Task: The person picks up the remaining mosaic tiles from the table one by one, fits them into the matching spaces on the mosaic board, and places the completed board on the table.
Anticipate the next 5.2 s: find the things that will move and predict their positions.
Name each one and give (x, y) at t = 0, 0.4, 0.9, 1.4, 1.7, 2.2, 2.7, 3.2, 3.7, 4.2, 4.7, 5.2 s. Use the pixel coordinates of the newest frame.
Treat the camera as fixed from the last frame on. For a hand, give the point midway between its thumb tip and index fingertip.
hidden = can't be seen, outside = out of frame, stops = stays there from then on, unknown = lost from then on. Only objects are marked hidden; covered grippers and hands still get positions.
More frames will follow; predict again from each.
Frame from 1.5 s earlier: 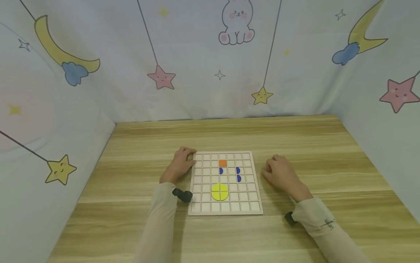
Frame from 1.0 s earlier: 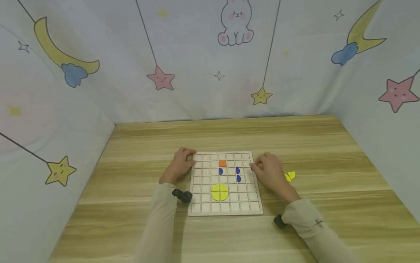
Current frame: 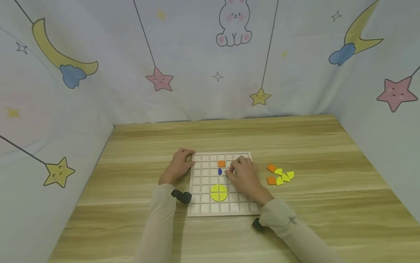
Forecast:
right hand: (224, 173) (222, 177) (223, 177) (221, 179) (220, 179) (222, 178) (226, 177) (240, 169) (259, 164) (271, 166) (276, 171) (275, 171)

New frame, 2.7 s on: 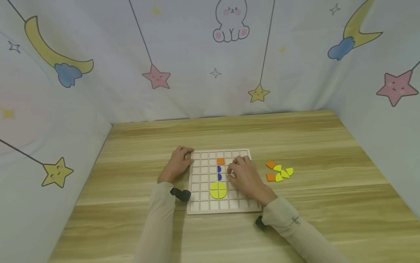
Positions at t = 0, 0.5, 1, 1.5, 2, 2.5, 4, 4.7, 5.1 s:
yellow quarter-circle tile: (278, 168) (278, 168) (278, 168) (278, 168) (278, 168) (277, 168) (248, 166) (235, 178) (232, 185)
right hand: (225, 174) (239, 166) (258, 161) (270, 163) (275, 168) (274, 168) (246, 165) (233, 179) (230, 183)

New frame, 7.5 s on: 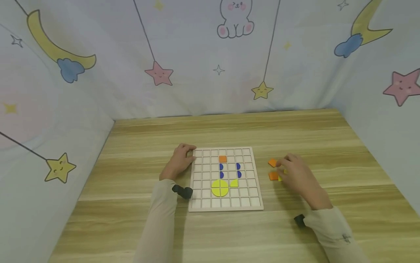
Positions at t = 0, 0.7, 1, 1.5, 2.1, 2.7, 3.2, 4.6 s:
yellow quarter-circle tile: (292, 170) (292, 170) (292, 169) (290, 169) (286, 165) (270, 164) (257, 169) (242, 183)
right hand: (272, 169) (290, 170) (288, 169) (287, 169) (283, 166) (267, 164) (254, 170) (241, 182)

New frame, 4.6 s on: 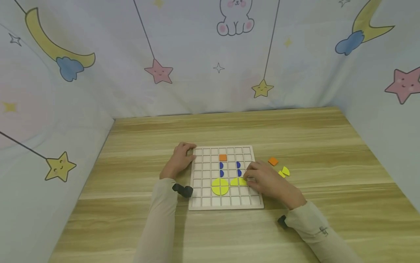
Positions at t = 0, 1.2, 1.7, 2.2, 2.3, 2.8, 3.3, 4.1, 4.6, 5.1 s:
yellow quarter-circle tile: (282, 174) (281, 175) (281, 174) (281, 174) (281, 174) (279, 171) (264, 168) (241, 181) (235, 188) (236, 191)
right hand: (241, 181) (279, 173) (275, 174) (277, 175) (277, 175) (273, 172) (258, 168) (235, 182) (231, 188) (231, 192)

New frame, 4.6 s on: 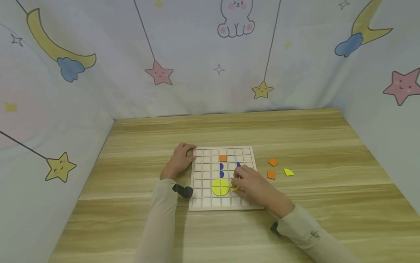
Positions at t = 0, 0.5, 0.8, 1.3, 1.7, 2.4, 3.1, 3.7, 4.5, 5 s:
right hand: (231, 189) (232, 193) (233, 194) (232, 192) (230, 192) (231, 190) (235, 186) (267, 166) (285, 168) (283, 172)

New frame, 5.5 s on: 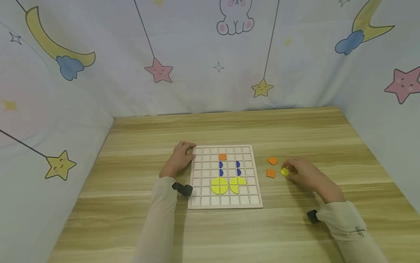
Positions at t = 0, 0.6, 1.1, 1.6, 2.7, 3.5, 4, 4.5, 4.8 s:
yellow quarter-circle tile: (285, 172) (286, 172) (273, 167) (261, 170) (246, 183) (243, 188) stops
right hand: (280, 172) (280, 172) (268, 168) (257, 171) (243, 185) (243, 186) (243, 187) (243, 186) (247, 180)

